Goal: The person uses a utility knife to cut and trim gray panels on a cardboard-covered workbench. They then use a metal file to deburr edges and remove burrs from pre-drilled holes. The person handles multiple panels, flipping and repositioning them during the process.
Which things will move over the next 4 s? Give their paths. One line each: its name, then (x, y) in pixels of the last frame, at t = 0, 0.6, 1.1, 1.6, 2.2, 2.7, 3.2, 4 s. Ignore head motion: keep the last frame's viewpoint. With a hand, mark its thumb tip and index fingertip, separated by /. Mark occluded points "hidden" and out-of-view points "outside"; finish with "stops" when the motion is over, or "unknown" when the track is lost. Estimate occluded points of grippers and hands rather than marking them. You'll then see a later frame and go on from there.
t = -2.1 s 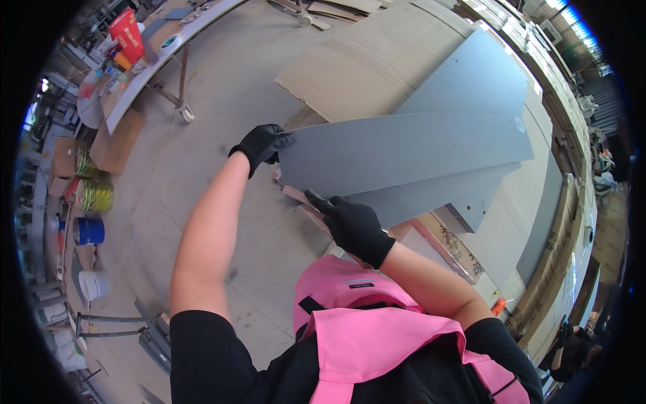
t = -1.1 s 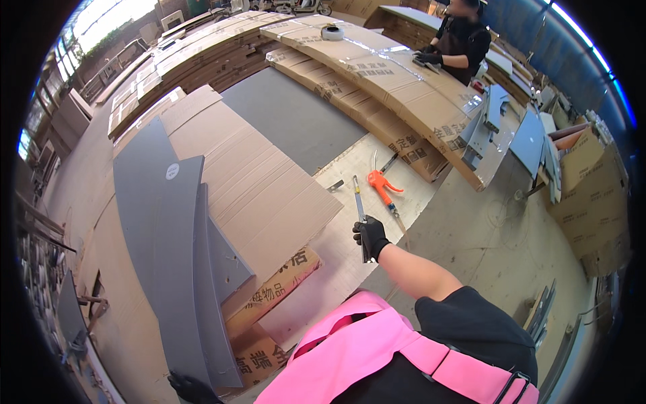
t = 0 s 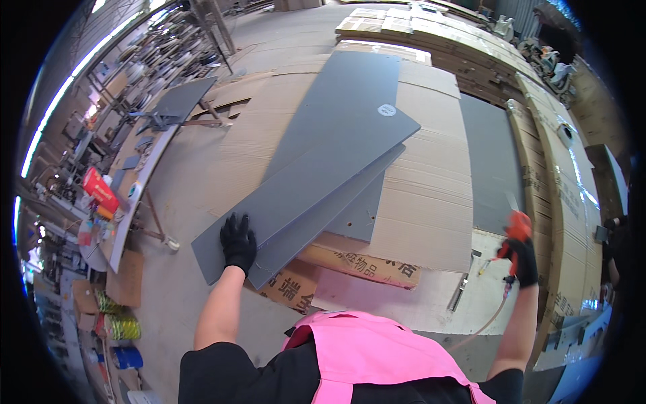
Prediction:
narrow gray panel with round sticker: (308, 187) (265, 197) (256, 202) (256, 201) (273, 193) (293, 183) (302, 116) (286, 112)
wide gray panel with barcode label: (323, 214) (323, 214) (323, 214) (323, 214) (323, 214) (323, 214) (323, 214) (310, 198)
orange air blow gun: (518, 232) (243, 215) (269, 211) (264, 241) (388, 230) (317, 251) (351, 253) (365, 225)
left hand: (251, 233)/(245, 215) (267, 232)/(256, 213) (255, 235)/(239, 204) (236, 233)/(233, 223) (229, 235)/(228, 247) (251, 254)/(255, 259) (266, 162)/(257, 174) (246, 207)/(247, 206)
right hand: (509, 246)/(508, 239) (287, 230)/(290, 223) (314, 222)/(316, 215) (308, 249)/(306, 235) (392, 243)/(384, 231) (323, 265)/(316, 254) (350, 267)/(346, 253) (368, 247)/(361, 245)

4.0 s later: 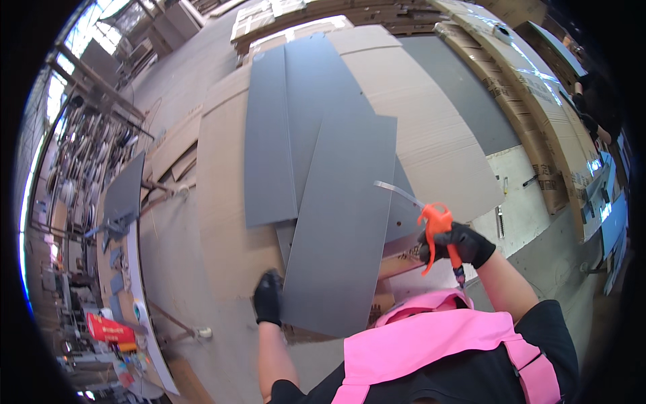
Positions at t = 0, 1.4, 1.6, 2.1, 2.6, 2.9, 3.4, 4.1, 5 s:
wide gray panel with barcode label: (341, 222) (367, 241) (362, 245) (364, 211) (373, 222) (370, 228) (372, 225) (377, 212) (381, 192)
flat metal file: (500, 222) (500, 222) (500, 222) (500, 222) (500, 222) (500, 222) (500, 222) (500, 222) (494, 202)
orange air blow gun: (437, 222) (458, 229) (463, 247) (473, 202) (463, 218) (423, 285) (454, 245) (508, 138) (527, 183)
left hand: (272, 268)/(270, 266) (309, 284)/(293, 263) (333, 316)/(328, 289) (295, 283)/(293, 251) (310, 244)/(303, 232) (290, 257)/(279, 244) (320, 314)/(312, 300) (330, 306)/(299, 298) (366, 189)/(343, 173)
right hand: (439, 237)/(423, 237) (470, 247)/(471, 241) (477, 266)/(474, 256) (475, 232)/(467, 221) (472, 242)/(472, 230) (445, 286)/(440, 272) (472, 260)/(468, 247) (511, 158)/(515, 141) (495, 222)/(498, 216)

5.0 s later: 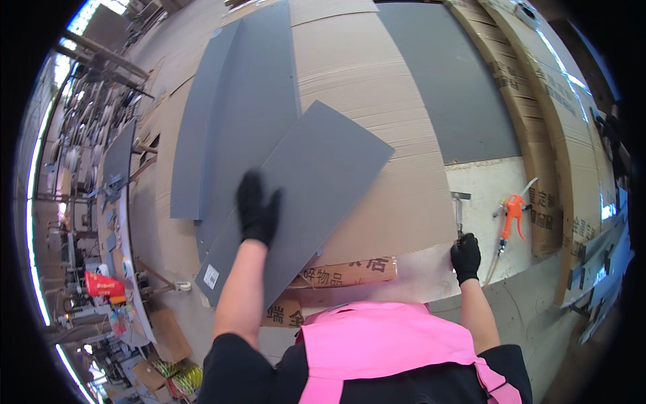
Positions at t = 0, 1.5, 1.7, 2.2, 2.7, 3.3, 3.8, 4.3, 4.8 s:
wide gray panel with barcode label: (298, 197) (303, 208) (305, 208) (295, 216) (296, 212) (289, 209) (306, 191) (310, 199) (311, 198)
flat metal file: (459, 224) (383, 154) (355, 192) (312, 246) (300, 262) (282, 301) (344, 267) (332, 315) (290, 312)
left hand: (279, 193)/(256, 173) (236, 239)/(220, 220) (238, 238)/(221, 220) (235, 251)/(214, 235) (255, 302)/(273, 302) (237, 268)/(247, 262) (292, 286)/(301, 280) (264, 266)/(276, 260) (263, 260)/(276, 259)
right hand: (458, 246)/(465, 239) (404, 167)/(406, 157) (375, 203)/(375, 193) (344, 244)/(347, 236) (334, 261)/(332, 245) (317, 298)/(318, 287) (365, 254)/(368, 235) (357, 314)/(349, 293) (328, 312)/(316, 291)

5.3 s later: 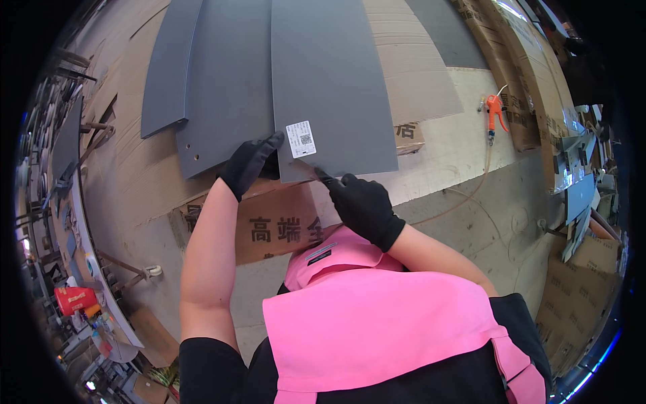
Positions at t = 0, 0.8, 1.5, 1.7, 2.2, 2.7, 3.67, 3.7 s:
wide gray panel with barcode label: (328, 71) (330, 65) (338, 50) (308, 8) (276, 158) (272, 127) (277, 122) (280, 120)
flat metal file: (321, 175) (309, 194) (416, 115) (448, 61) (312, 56) (400, 52) (358, 82) (354, 85)
left hand: (278, 136)/(285, 146) (281, 134)/(287, 153) (335, 149)/(331, 133) (337, 156)/(338, 137) (271, 215)/(275, 200) (282, 174)/(288, 160) (230, 244)/(237, 229) (235, 241)/(241, 225)
right hand: (339, 195)/(320, 169) (329, 201)/(318, 185) (411, 109)/(407, 115) (438, 68)/(432, 68) (313, 65)/(327, 64) (407, 61)/(397, 44) (381, 87)/(362, 73) (377, 91)/(357, 76)

